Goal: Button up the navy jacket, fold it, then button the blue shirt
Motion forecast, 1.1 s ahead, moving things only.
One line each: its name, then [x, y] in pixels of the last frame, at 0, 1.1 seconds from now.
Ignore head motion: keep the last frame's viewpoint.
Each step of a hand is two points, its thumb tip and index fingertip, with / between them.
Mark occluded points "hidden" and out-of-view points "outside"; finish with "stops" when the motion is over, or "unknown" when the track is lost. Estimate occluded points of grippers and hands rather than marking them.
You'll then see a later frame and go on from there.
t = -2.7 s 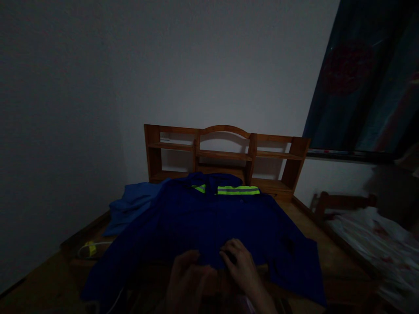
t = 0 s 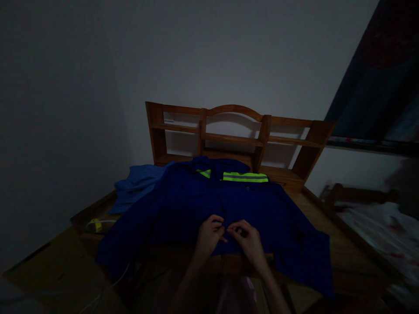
right hand: [230, 229]/[230, 229] [238, 222]/[236, 225]

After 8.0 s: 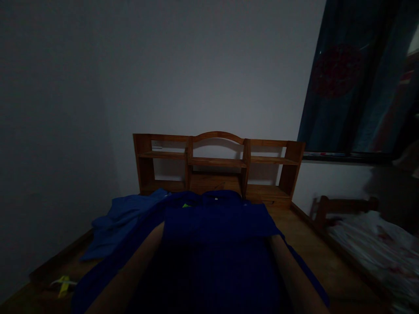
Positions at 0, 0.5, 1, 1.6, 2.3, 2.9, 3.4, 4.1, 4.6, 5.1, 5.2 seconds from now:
navy jacket with reflective stripe: hidden [218, 243] [219, 244] [218, 254] [217, 245] [219, 254] [219, 254] [218, 247] [216, 235] stops

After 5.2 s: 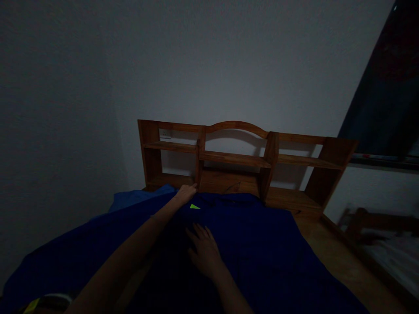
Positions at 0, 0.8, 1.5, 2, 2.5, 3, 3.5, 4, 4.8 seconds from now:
navy jacket with reflective stripe: [232, 253] [233, 268] [227, 281] [231, 287] [236, 276] [243, 276] [241, 283] [238, 277] [234, 252]
right hand: [190, 251]/[187, 228] [196, 250]/[191, 229] [221, 223]/[222, 211] [189, 250]/[192, 229] [286, 220]/[268, 221] [316, 229]/[310, 219] [306, 233]/[300, 221] [305, 250]/[299, 237] [304, 244]/[298, 233]

